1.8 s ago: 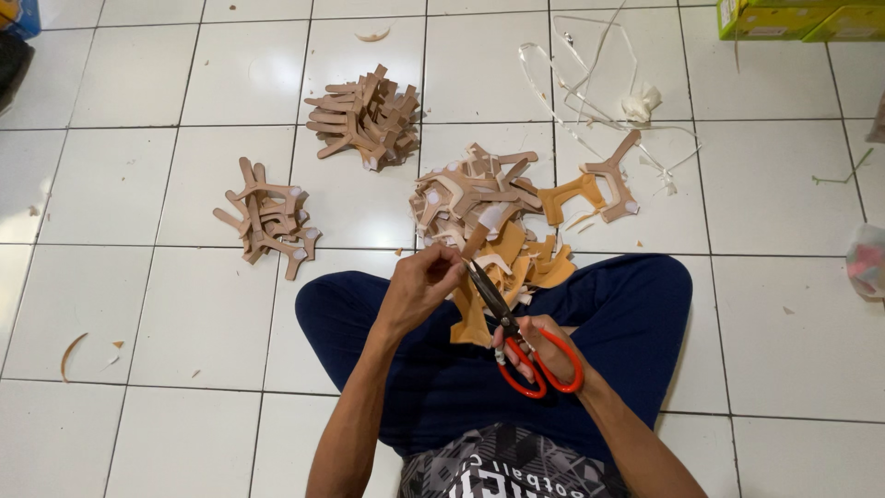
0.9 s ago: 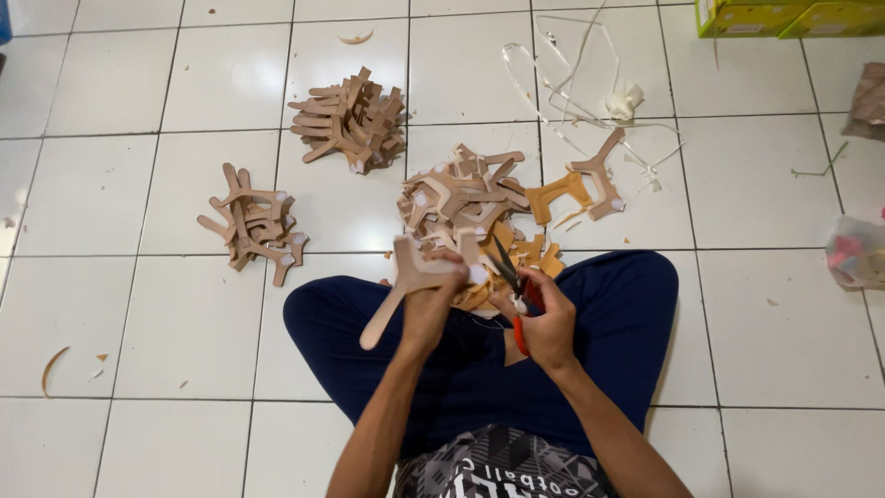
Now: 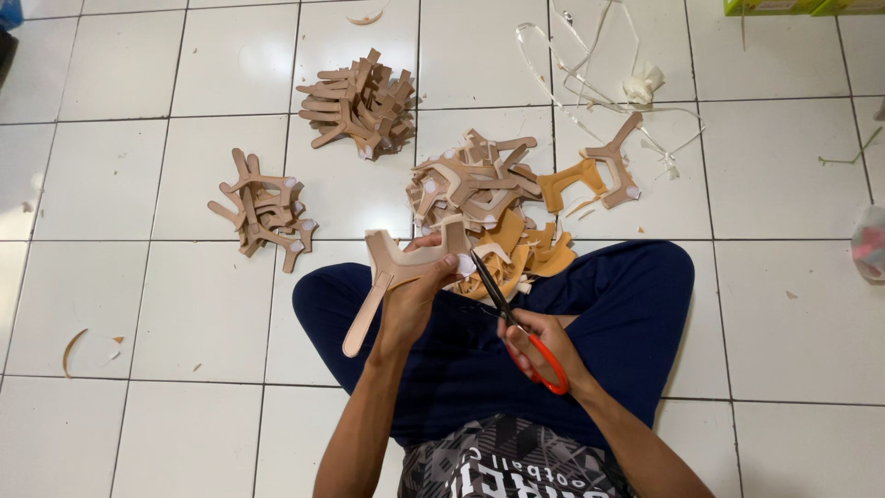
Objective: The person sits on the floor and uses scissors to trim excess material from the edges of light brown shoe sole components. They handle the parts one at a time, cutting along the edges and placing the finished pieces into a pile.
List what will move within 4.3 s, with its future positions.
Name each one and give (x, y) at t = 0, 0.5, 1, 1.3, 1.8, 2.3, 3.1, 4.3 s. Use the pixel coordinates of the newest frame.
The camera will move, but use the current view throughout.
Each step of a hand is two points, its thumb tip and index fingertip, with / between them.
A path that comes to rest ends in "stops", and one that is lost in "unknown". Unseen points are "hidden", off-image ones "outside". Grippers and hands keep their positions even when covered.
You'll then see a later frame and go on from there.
light brown branched shoe piece with yellow backing: (409, 267) (444, 282) (424, 253) (427, 237) (453, 241) (455, 248) (454, 242) (463, 253)
left hand: (450, 258)/(446, 239) (479, 277)/(476, 259) (448, 273)/(464, 256) (439, 257)/(430, 242) (449, 271)/(441, 236) (452, 279)/(449, 243) (455, 275)/(453, 255) (477, 285)/(465, 262)
right hand: (515, 327)/(502, 340) (522, 305)/(503, 326) (520, 324)/(507, 338) (519, 313)/(513, 333) (497, 335)/(493, 343) (499, 343)/(508, 358) (500, 328)/(485, 339) (499, 326)/(493, 343)

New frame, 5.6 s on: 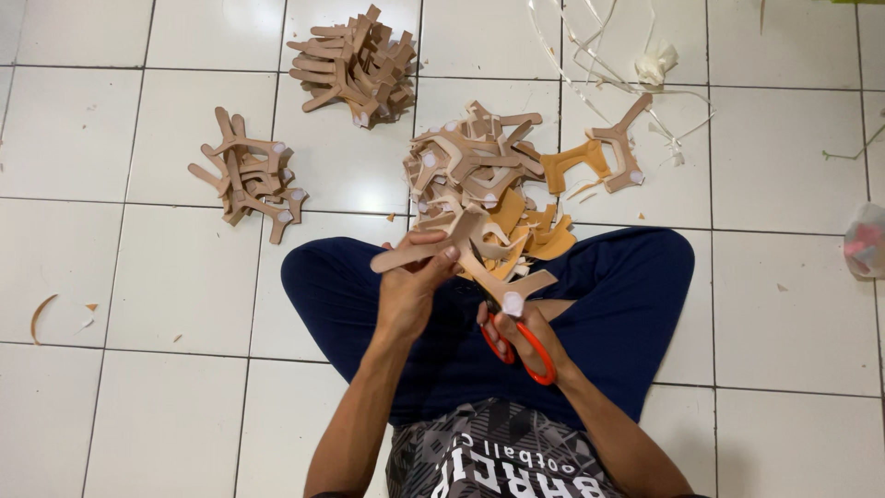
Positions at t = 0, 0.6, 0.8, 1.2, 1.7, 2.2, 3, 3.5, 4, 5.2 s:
red-handled scissors: (506, 321) (514, 312) (512, 297) (509, 299) (519, 298) (512, 318) (511, 323) (537, 266) (532, 221) (561, 221)
light brown branched shoe piece with yellow backing: (470, 257) (509, 266) (483, 267) (437, 258) (431, 243) (439, 256) (456, 270) (336, 147) (347, 102) (347, 102)
left hand: (450, 250)/(444, 238) (481, 267)/(475, 260) (456, 255)/(459, 251) (444, 244)/(437, 247) (453, 251)/(444, 233) (458, 274)/(445, 244) (462, 268)/(455, 252) (324, 147)/(288, 126) (410, 191)/(401, 183) (400, 191)/(397, 187)
right hand: (498, 314)/(481, 322) (507, 294)/(494, 311) (506, 298)/(496, 315) (507, 307)/(496, 315) (516, 306)/(503, 317) (513, 337)/(518, 347) (505, 325)/(507, 344) (540, 263)/(525, 284) (535, 217)/(520, 237) (568, 209)/(543, 226)

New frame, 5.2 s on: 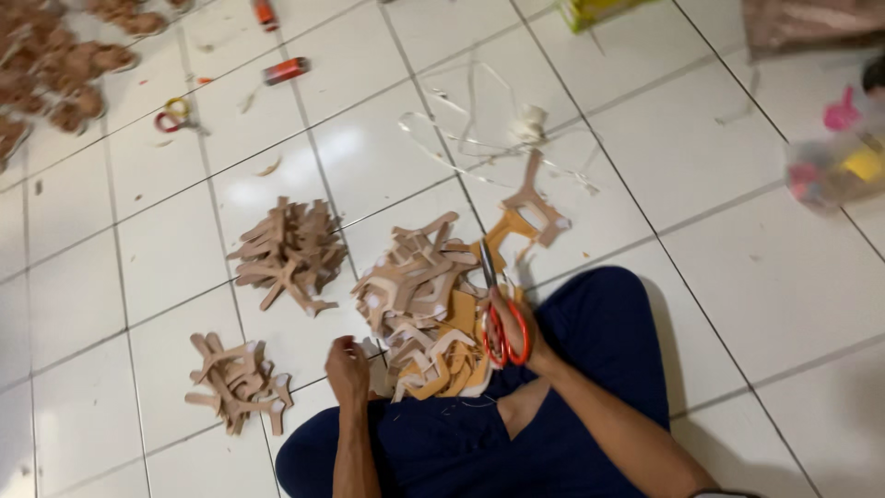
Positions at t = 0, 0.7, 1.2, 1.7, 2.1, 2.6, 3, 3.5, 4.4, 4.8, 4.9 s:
red-handled scissors: (496, 304) (588, 226) (516, 271) (498, 362) (485, 424) (486, 428) (507, 375) (501, 367) (492, 383) (485, 384) (486, 389)
light brown branched shoe piece with yellow backing: (506, 228) (495, 254) (482, 307) (432, 353) (421, 366) (432, 370) (459, 367) (440, 349) (417, 337) (435, 354) (432, 346)
left hand: (354, 338)/(350, 335) (498, 258)/(493, 248) (480, 299)/(480, 275) (419, 363)/(413, 361) (398, 384)/(392, 380) (409, 394)/(407, 384) (430, 388)/(428, 375) (404, 399)/(398, 377) (422, 407)/(415, 400) (442, 398)/(431, 381) (442, 392)/(441, 385)
right hand: (496, 293)/(485, 315) (587, 206)/(571, 221) (498, 293)/(501, 280) (484, 365)/(488, 374) (492, 419)/(479, 446) (491, 417)/(486, 451) (480, 396)/(485, 383) (477, 380)/(491, 347) (475, 401)/(472, 381) (461, 400)/(464, 380) (464, 400)/(467, 381)

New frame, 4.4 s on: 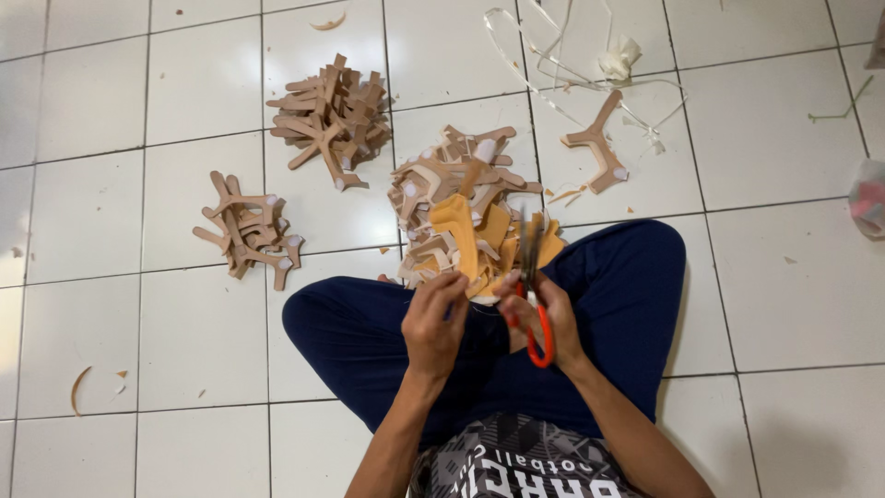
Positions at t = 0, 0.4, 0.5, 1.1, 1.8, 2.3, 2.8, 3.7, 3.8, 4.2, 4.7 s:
red-handled scissors: (531, 290) (521, 290) (519, 296) (514, 317) (520, 317) (532, 308) (526, 282) (513, 320) (511, 323) (526, 307) (503, 301)
light brown branched shoe piece with yellow backing: (460, 232) (467, 257) (465, 250) (441, 241) (436, 242) (442, 248) (497, 281) (464, 282) (465, 282) (469, 287) (447, 272)
left hand: (464, 288)/(460, 279) (481, 288)/(472, 271) (481, 284)/(479, 279) (452, 272)/(453, 270) (446, 276)/(448, 277) (455, 284)/(457, 286) (497, 284)/(480, 261) (454, 264)/(452, 261) (454, 266)/(452, 263) (456, 268)/(454, 266) (478, 277)/(478, 281)
right hand: (511, 301)/(508, 284) (493, 299)/(501, 282) (494, 300)/(502, 285) (505, 330)/(501, 332) (532, 314)/(512, 339) (513, 315)/(512, 318) (501, 279)/(511, 261) (507, 331)/(505, 335) (509, 327)/(502, 341) (506, 328)/(511, 318) (489, 299)/(500, 279)

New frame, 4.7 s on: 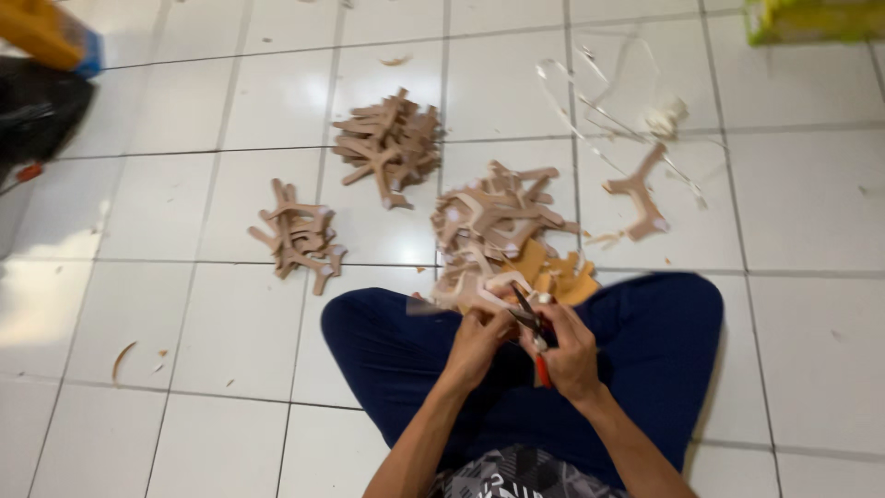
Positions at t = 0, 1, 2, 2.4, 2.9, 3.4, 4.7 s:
red-handled scissors: (536, 332) (514, 350) (518, 347) (526, 341) (527, 349) (524, 351) (518, 354)
light brown branched shoe piece with yellow backing: (484, 297) (413, 293) (436, 302) (451, 312) (427, 283) (456, 264) (481, 272)
left hand: (513, 307)/(511, 311) (451, 285)/(443, 271) (471, 294)/(471, 277) (486, 305)/(486, 286) (461, 303)/(475, 286) (455, 294)/(446, 264) (474, 309)/(474, 301)
right hand: (523, 328)/(536, 310) (518, 353)/(501, 366) (522, 352)/(500, 358) (527, 342)/(513, 361) (533, 358)/(520, 371) (519, 359)/(512, 365) (520, 362)/(504, 371)

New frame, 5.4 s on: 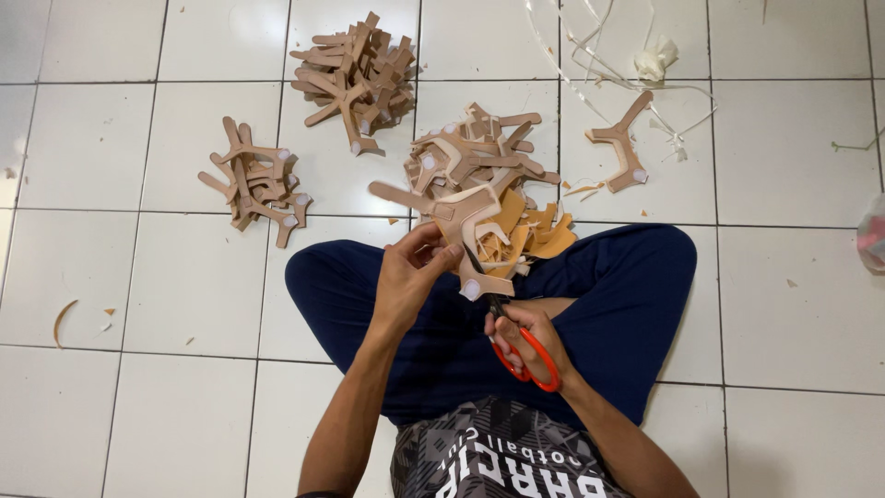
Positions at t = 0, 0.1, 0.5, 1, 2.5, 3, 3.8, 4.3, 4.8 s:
red-handled scissors: (502, 313) (500, 312) (503, 307) (508, 322) (509, 299) (509, 296) (513, 297) (507, 323) (503, 319)
light brown branched shoe piece with yellow backing: (456, 232) (458, 228) (461, 236) (463, 248) (493, 274) (458, 269) (428, 250) (438, 259) (442, 266)
left hand: (458, 252)/(456, 233) (454, 245)/(448, 229) (464, 256)/(459, 235) (444, 240)/(440, 219) (466, 265)/(472, 252) (442, 247)/(449, 249) (442, 255)/(438, 240) (451, 276)/(441, 264) (443, 265)/(440, 246)
right hand: (502, 318)/(489, 335) (503, 322)/(485, 330) (502, 315)/(488, 326) (498, 322)/(498, 341) (503, 300)/(492, 315) (498, 302)/(489, 313) (507, 308)/(501, 317) (503, 340)/(504, 343) (506, 335)/(498, 345)

